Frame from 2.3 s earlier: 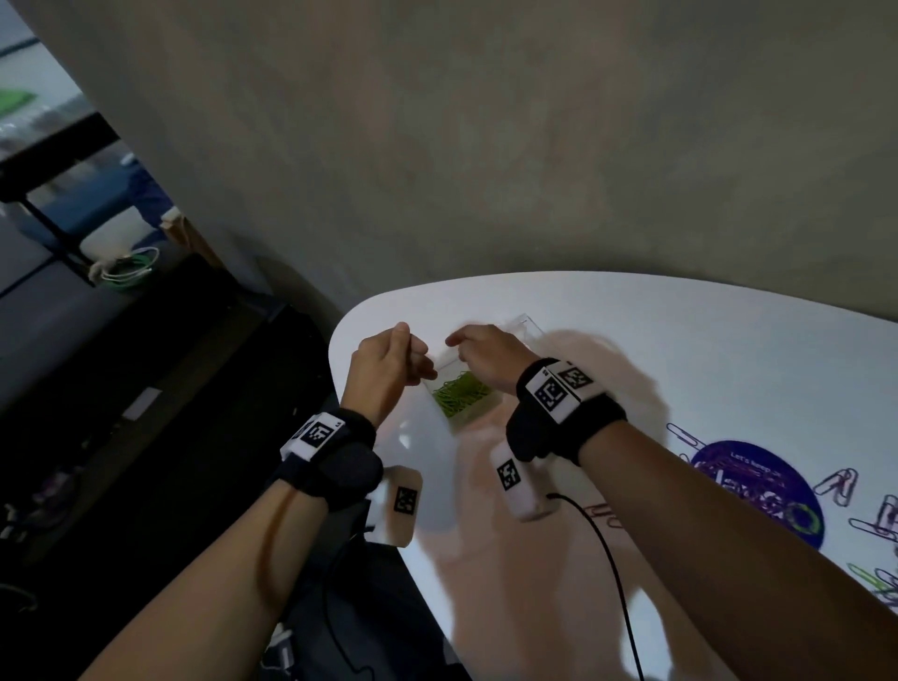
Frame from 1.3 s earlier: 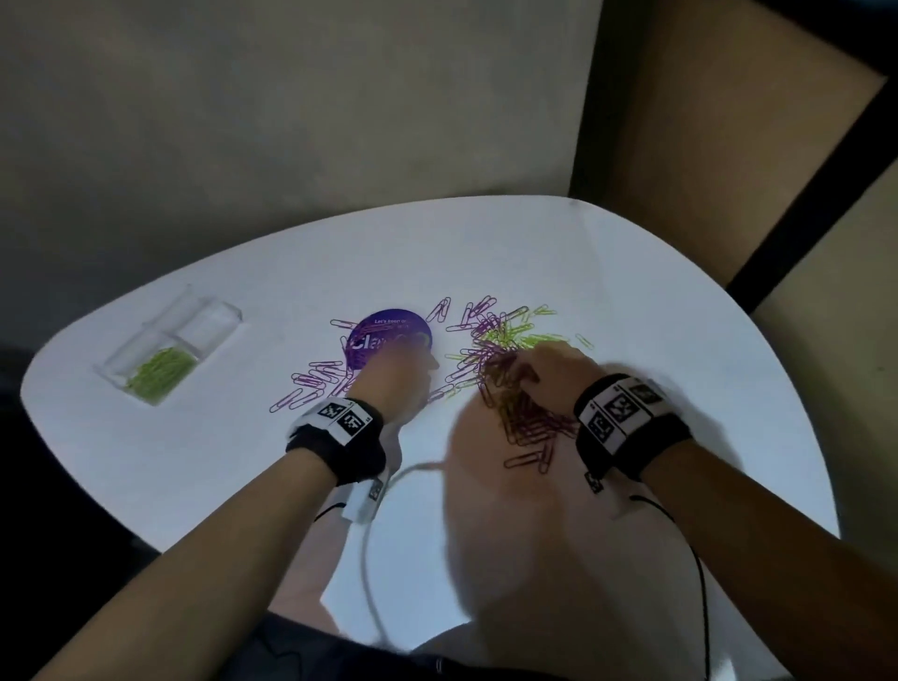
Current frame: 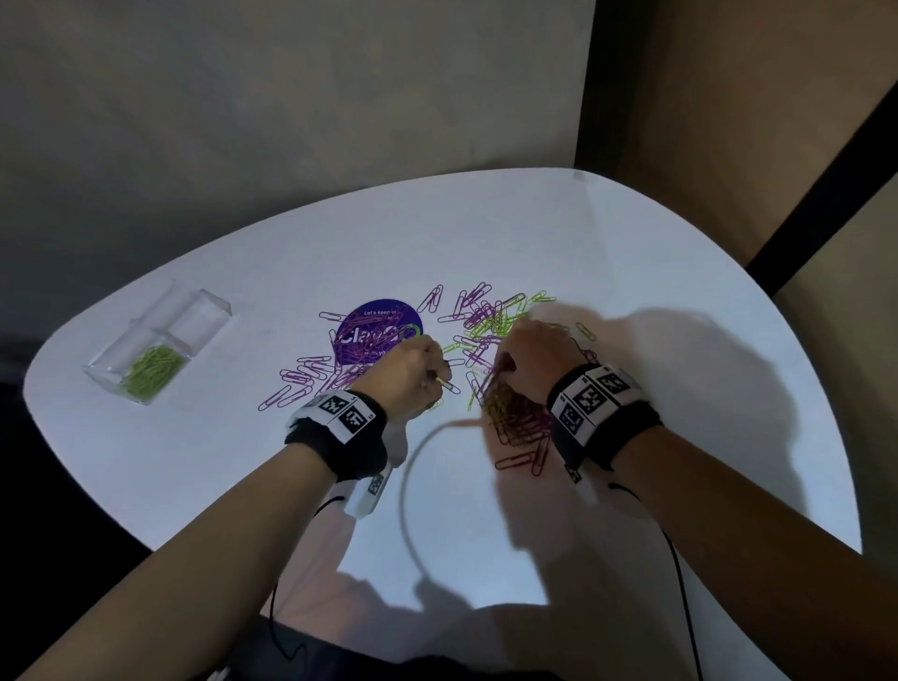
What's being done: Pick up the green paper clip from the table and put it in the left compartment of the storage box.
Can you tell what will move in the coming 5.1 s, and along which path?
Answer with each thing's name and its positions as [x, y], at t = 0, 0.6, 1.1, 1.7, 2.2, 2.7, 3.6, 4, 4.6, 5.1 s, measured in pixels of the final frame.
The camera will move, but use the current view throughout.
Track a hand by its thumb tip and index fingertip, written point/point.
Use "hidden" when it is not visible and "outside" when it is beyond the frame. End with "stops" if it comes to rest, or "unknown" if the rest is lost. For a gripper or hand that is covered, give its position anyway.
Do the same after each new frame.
left hand: [430, 383]/[441, 382] [438, 356]/[442, 338] [438, 353]/[442, 348] [454, 357]/[435, 368] [440, 366]/[444, 364] [422, 361]/[427, 356] [435, 408]/[431, 405] [432, 402]/[427, 415] [425, 332]/[424, 345] [535, 331]/[536, 330]
right hand: [500, 368]/[494, 366] [499, 339]/[478, 313] [492, 331]/[476, 323] [481, 327]/[457, 322] [492, 329]/[486, 337] [511, 309]/[496, 312] [458, 380]/[471, 390] [456, 397]/[461, 376] [546, 311]/[542, 318] [554, 322]/[562, 321]

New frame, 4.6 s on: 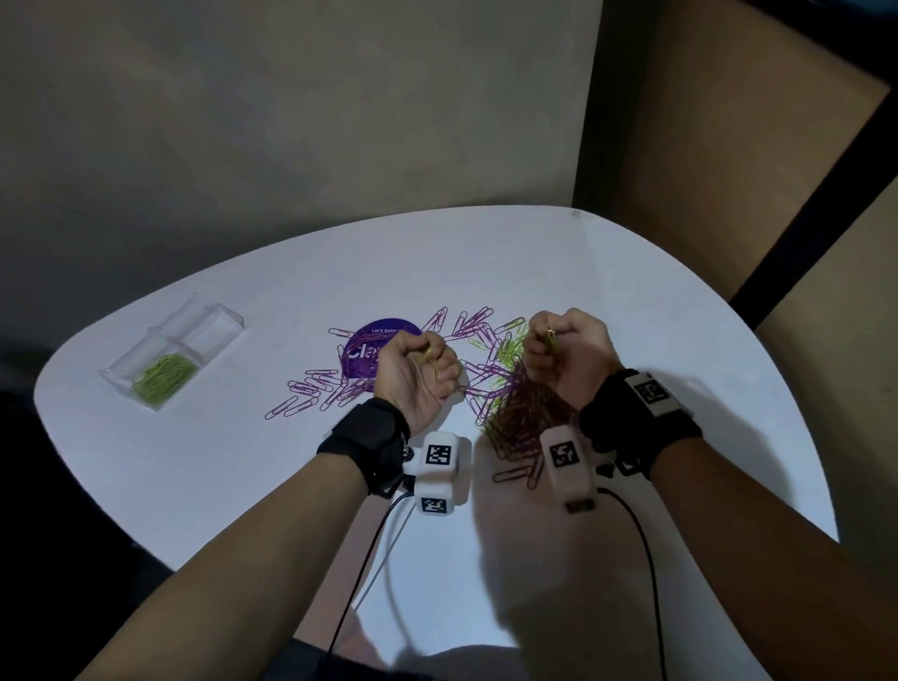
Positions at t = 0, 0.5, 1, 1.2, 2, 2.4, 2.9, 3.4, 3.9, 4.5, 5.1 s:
left hand: [433, 345]/[432, 357] [534, 351]/[535, 350] [529, 350]/[542, 332] [531, 360]/[542, 346] [532, 350]/[532, 348] [525, 353]/[542, 348] [495, 302]/[496, 298] [509, 288]/[509, 312] [505, 331]/[506, 335] [499, 302]/[492, 309] [495, 347]/[492, 348]
right hand: [546, 330]/[542, 336] [552, 343]/[560, 343] [563, 362]/[558, 335] [564, 369]/[559, 335] [558, 350]/[551, 348] [563, 361]/[556, 363] [570, 305]/[561, 301] [530, 325]/[532, 310] [526, 330]/[523, 323] [512, 308]/[510, 292] [511, 347]/[512, 320]

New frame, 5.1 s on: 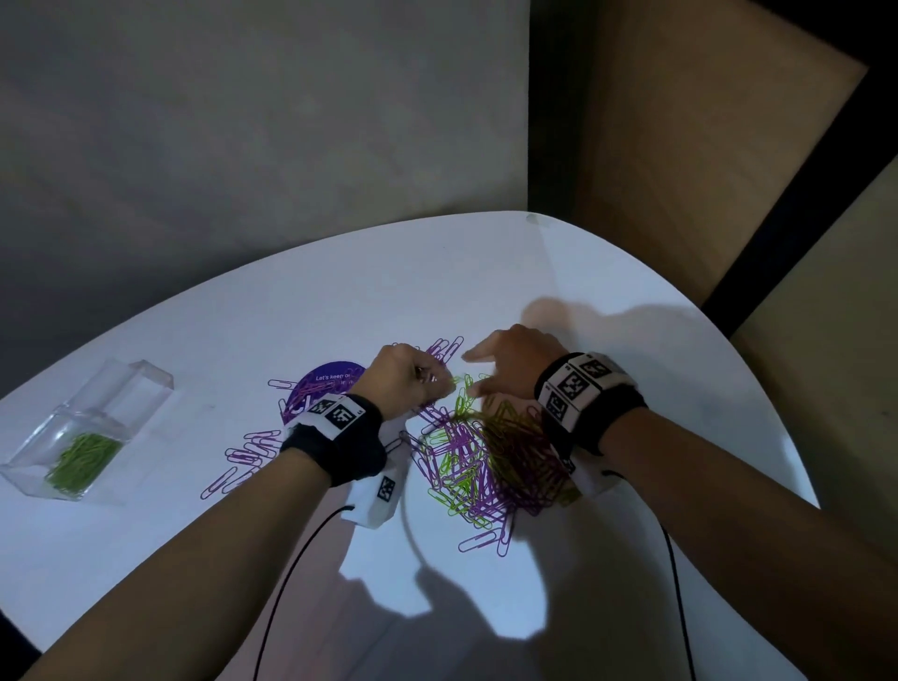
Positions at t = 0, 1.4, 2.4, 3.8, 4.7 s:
left hand: [451, 389]/[447, 391] [487, 384]/[473, 380] [483, 387]/[483, 372] [497, 357]/[506, 339] [462, 375]/[455, 376]
right hand: [466, 391]/[467, 355] [513, 384]/[502, 381] [519, 366]/[507, 349] [505, 404]/[529, 374] [517, 353]/[536, 385]

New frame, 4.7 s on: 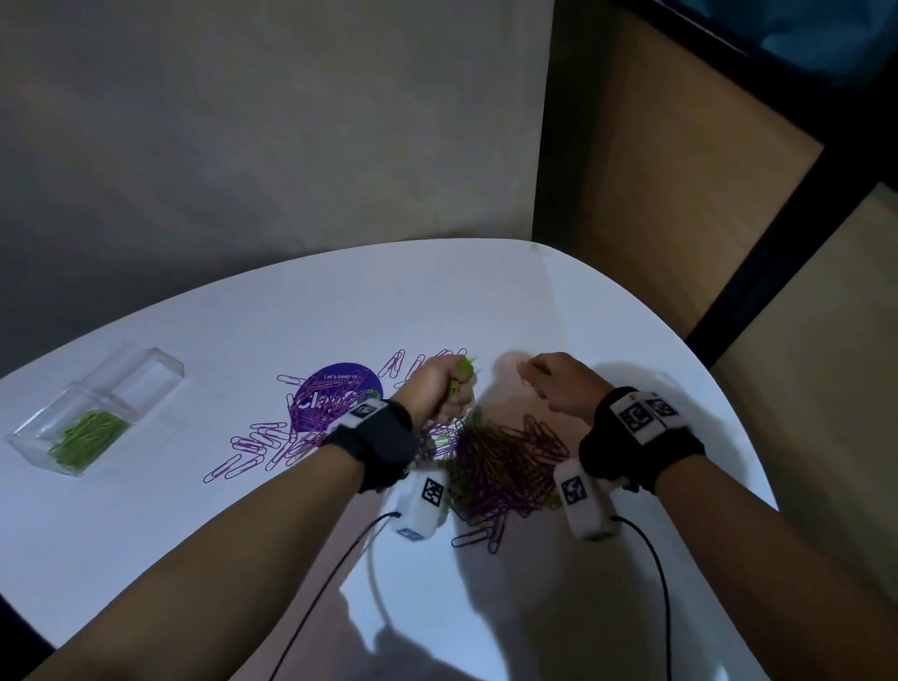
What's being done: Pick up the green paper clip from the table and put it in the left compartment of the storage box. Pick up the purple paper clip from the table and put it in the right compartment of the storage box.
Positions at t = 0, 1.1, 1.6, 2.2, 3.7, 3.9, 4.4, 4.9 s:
bunch of green paper clips: [463, 368] [66, 422] hidden hidden hidden hidden hidden hidden
left hand: [467, 379]/[461, 379] [47, 389]/[56, 404] [19, 405]/[66, 388] [29, 496]/[40, 500] [331, 379]/[356, 373] [303, 380]/[306, 387] [291, 378]/[301, 374] [408, 367]/[390, 390]
right hand: [518, 364]/[533, 394] [81, 366]/[88, 388] [27, 368]/[18, 386] outside/[31, 397] [478, 417]/[469, 412] [477, 408]/[471, 397] [478, 408]/[474, 407] [460, 405]/[457, 405]

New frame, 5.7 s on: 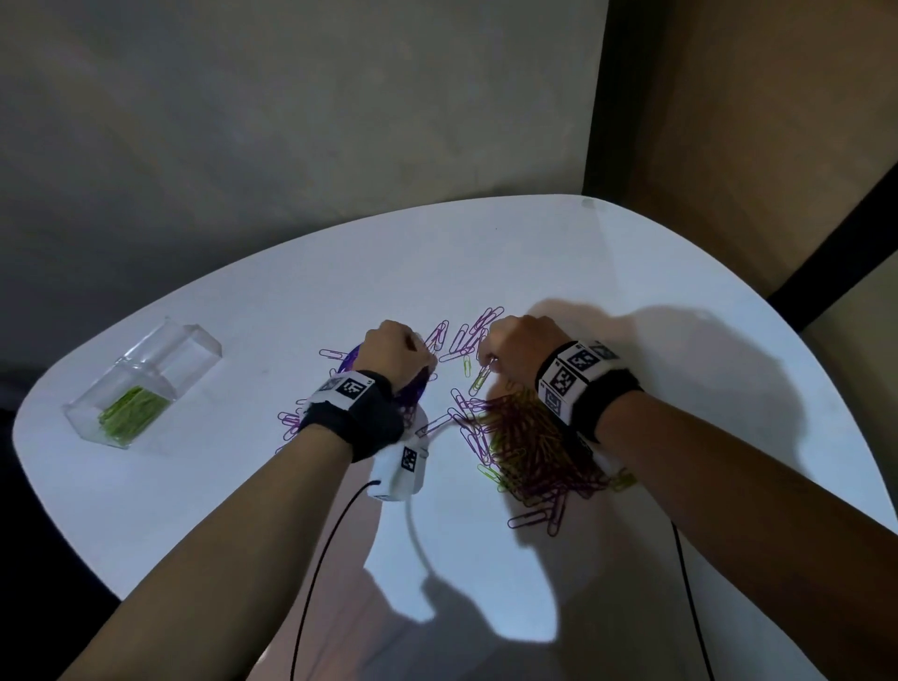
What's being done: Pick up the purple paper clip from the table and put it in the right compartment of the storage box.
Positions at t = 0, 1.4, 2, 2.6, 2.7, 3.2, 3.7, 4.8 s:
left hand: [422, 347]/[422, 357] [487, 383]/[485, 388] [462, 393]/[472, 378] [506, 414]/[491, 409] [496, 417]/[494, 421] [485, 430]/[483, 422] [468, 403]/[463, 387] [492, 429]/[465, 435]
right hand: [497, 359]/[490, 361] [527, 385]/[520, 393] [535, 386]/[528, 386] [521, 375]/[522, 366] [517, 389]/[515, 374] [532, 376]/[523, 379] [551, 387]/[558, 394] [516, 478]/[516, 458]

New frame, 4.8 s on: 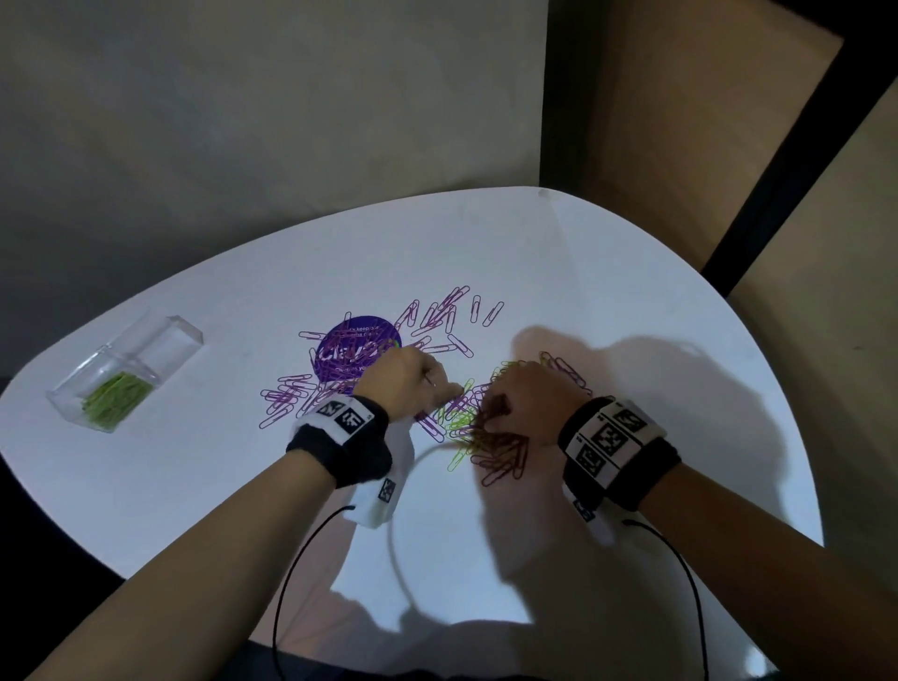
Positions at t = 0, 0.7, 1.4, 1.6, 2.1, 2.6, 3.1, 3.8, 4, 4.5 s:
left hand: [460, 389]/[435, 395] [450, 345]/[432, 350] [419, 391]/[423, 397] [411, 375]/[414, 382] [429, 357]/[431, 369] [430, 359]/[430, 359] [431, 394]/[433, 387] [427, 392]/[429, 379] [428, 394]/[442, 400] [454, 423]/[448, 430]
right hand: [482, 428]/[482, 413] [477, 416]/[481, 407] [452, 401]/[455, 383] [456, 393]/[453, 392] [471, 355]/[469, 358] [480, 326]/[478, 339] [467, 369]/[462, 372] [499, 384]/[491, 381] [523, 387]/[517, 384] [499, 459]/[509, 445]

